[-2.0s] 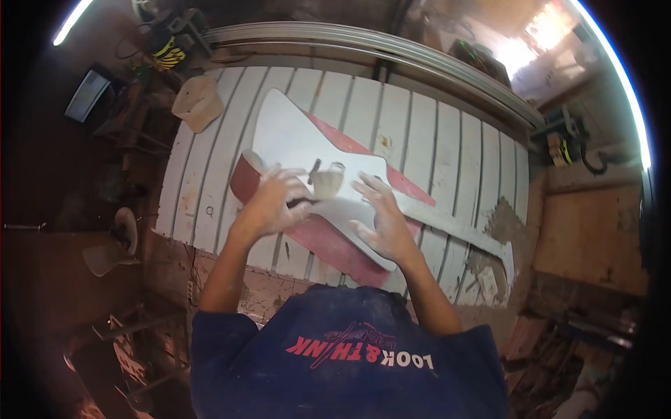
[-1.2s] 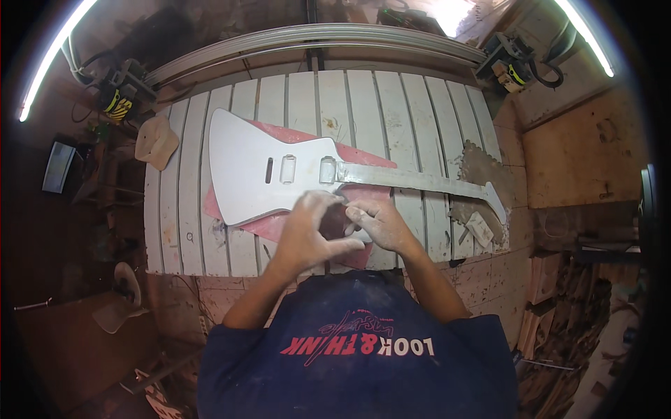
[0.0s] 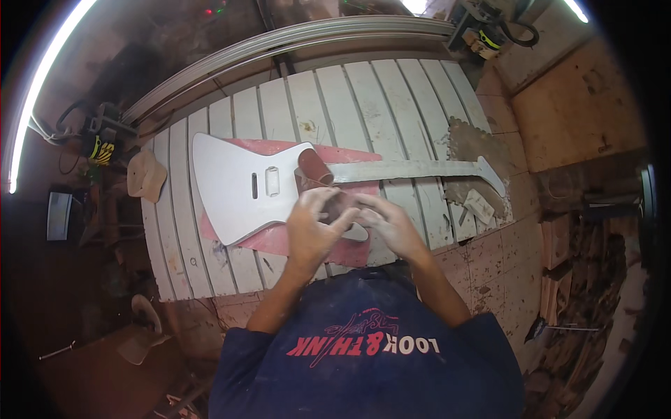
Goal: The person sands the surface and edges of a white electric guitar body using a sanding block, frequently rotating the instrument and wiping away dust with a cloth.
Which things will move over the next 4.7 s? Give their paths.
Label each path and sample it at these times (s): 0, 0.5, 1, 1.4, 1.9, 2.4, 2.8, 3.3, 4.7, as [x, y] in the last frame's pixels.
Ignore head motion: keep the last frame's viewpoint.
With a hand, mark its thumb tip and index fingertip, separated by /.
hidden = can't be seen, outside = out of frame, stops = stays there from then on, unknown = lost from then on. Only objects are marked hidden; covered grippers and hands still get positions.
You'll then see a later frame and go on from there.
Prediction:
large curled red-brown sandpaper sheet: [323, 186] [337, 215] [340, 209] [340, 211] [359, 211] [349, 209] [178, 248] [175, 186] [175, 186]
small piece of sandpaper: hidden hidden hidden hidden hidden [371, 200] [447, 194] [408, 207] [475, 202]
left hand: [346, 212]/[334, 191] [339, 212]/[336, 208] [352, 225]/[348, 219] [354, 231]/[351, 224] [360, 237]/[361, 230] [360, 227]/[359, 224] [134, 249]/[134, 248] [289, 192]/[275, 176] [480, 203]/[470, 194]
right hand: [364, 212]/[356, 206] [358, 208]/[354, 203] [362, 220]/[359, 215] [365, 227]/[363, 221] [365, 224]/[363, 230] [366, 187]/[366, 198] [461, 182]/[456, 184] [425, 199]/[420, 199] [491, 202]/[468, 197]

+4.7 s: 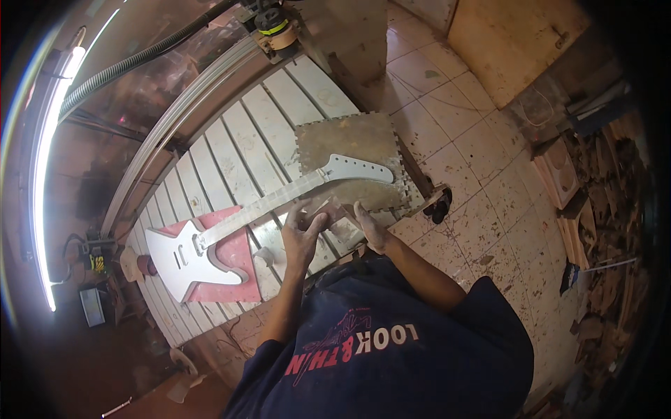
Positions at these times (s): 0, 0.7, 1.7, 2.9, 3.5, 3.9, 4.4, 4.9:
small piece of sandpaper: [327, 213] [328, 213] [361, 180] [385, 177] [357, 183] [393, 174] [385, 172] [386, 175]
white sanding block: [329, 215] [328, 215] [363, 183] [387, 180] [359, 186] [395, 177] [387, 175] [388, 178]
left hand: [323, 215]/[317, 207] [329, 215]/[324, 212] [336, 192]/[332, 168] [332, 194]/[330, 175] stops
right hand: [352, 202]/[331, 204] [342, 207]/[327, 209] [359, 182]/[368, 170] [362, 183]/[372, 173] [365, 181]/[371, 171] [364, 180]/[375, 170] [364, 176]/[370, 169] [369, 178]/[380, 170]

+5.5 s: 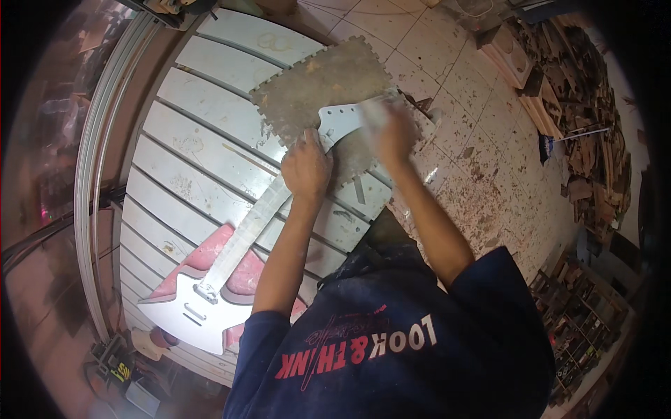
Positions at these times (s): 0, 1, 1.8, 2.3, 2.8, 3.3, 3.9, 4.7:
small piece of sandpaper: [375, 112] [444, 99] [431, 79] [428, 79] [428, 81] [425, 82] [388, 106] [366, 109]
white sanding block: [374, 114] [445, 111] [436, 89] [434, 88] [435, 90] [432, 90] [389, 108] [368, 110]
left hand: [322, 153]/[311, 138] [365, 149]/[333, 121] [391, 133]/[356, 118] [392, 132]/[359, 119] [398, 130]/[366, 116] [399, 133]/[366, 119] [276, 142]/[279, 170] [278, 144]/[282, 168]
right hand: [358, 122]/[363, 108] [442, 100]/[446, 98] [433, 81]/[428, 73] [431, 81]/[424, 72] [431, 84]/[425, 76] [429, 87]/[423, 77] [385, 119]/[374, 112] [367, 122]/[352, 115]

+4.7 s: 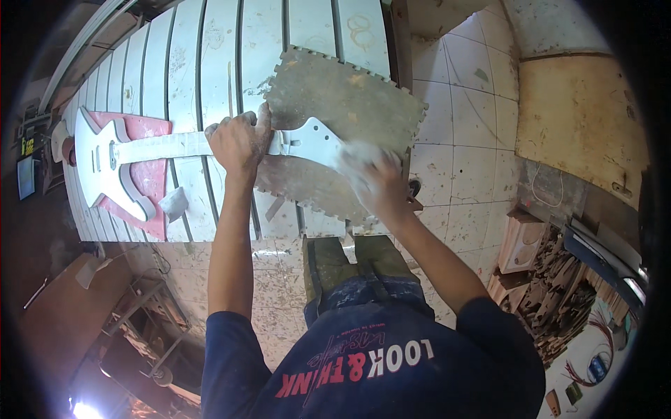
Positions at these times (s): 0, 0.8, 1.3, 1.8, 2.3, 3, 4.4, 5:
small piece of sandpaper: [355, 158] [344, 137] [346, 142] [369, 180] [355, 154] [369, 179] [322, 114] [366, 173]
white sanding block: [355, 160] [344, 139] [347, 144] [368, 182] [354, 156] [368, 181] [321, 116] [365, 175]
right hand: [345, 168]/[337, 150] [345, 167]/[338, 149] [348, 171]/[343, 154] [347, 177]/[344, 158] [340, 162]/[338, 144] [347, 177]/[344, 159] [334, 156]/[326, 139] [346, 171]/[338, 155]

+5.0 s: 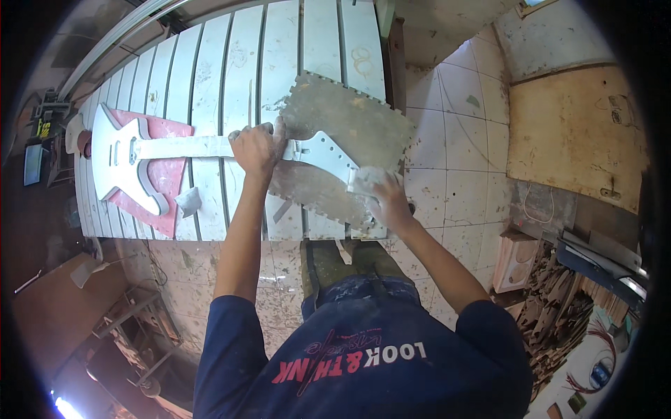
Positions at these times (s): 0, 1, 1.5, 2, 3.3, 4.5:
small piece of sandpaper: [364, 182] [327, 152] [335, 159] [340, 147] [428, 217] [417, 212]
white sanding block: [363, 184] [327, 154] [336, 161] [340, 149] [430, 223] [421, 218]
left hand: [279, 119]/[267, 136] [282, 118]/[271, 133] [283, 118]/[271, 135] [283, 118]/[270, 131] [368, 210]/[359, 170] [335, 177]/[314, 142]
right hand: [346, 181]/[340, 166] [319, 160]/[313, 137] [325, 161]/[321, 143] [336, 170]/[329, 151] [425, 224]/[434, 211] [413, 221]/[422, 206]

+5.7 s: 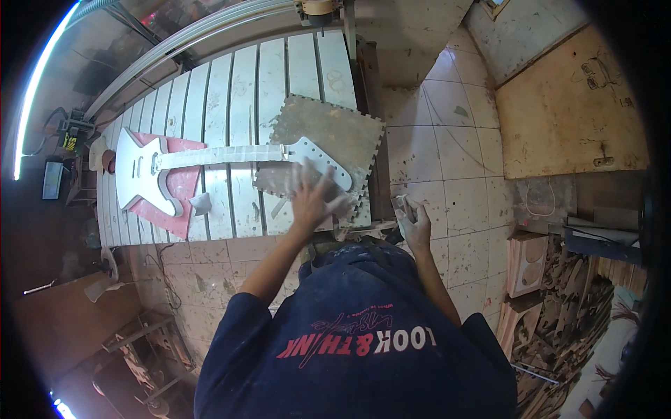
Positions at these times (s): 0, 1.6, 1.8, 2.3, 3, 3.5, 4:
left hand: [345, 200]/[332, 168] [334, 193]/[320, 161] [339, 198]/[327, 166] [337, 194]/[323, 161] [337, 184]/[320, 153] stops

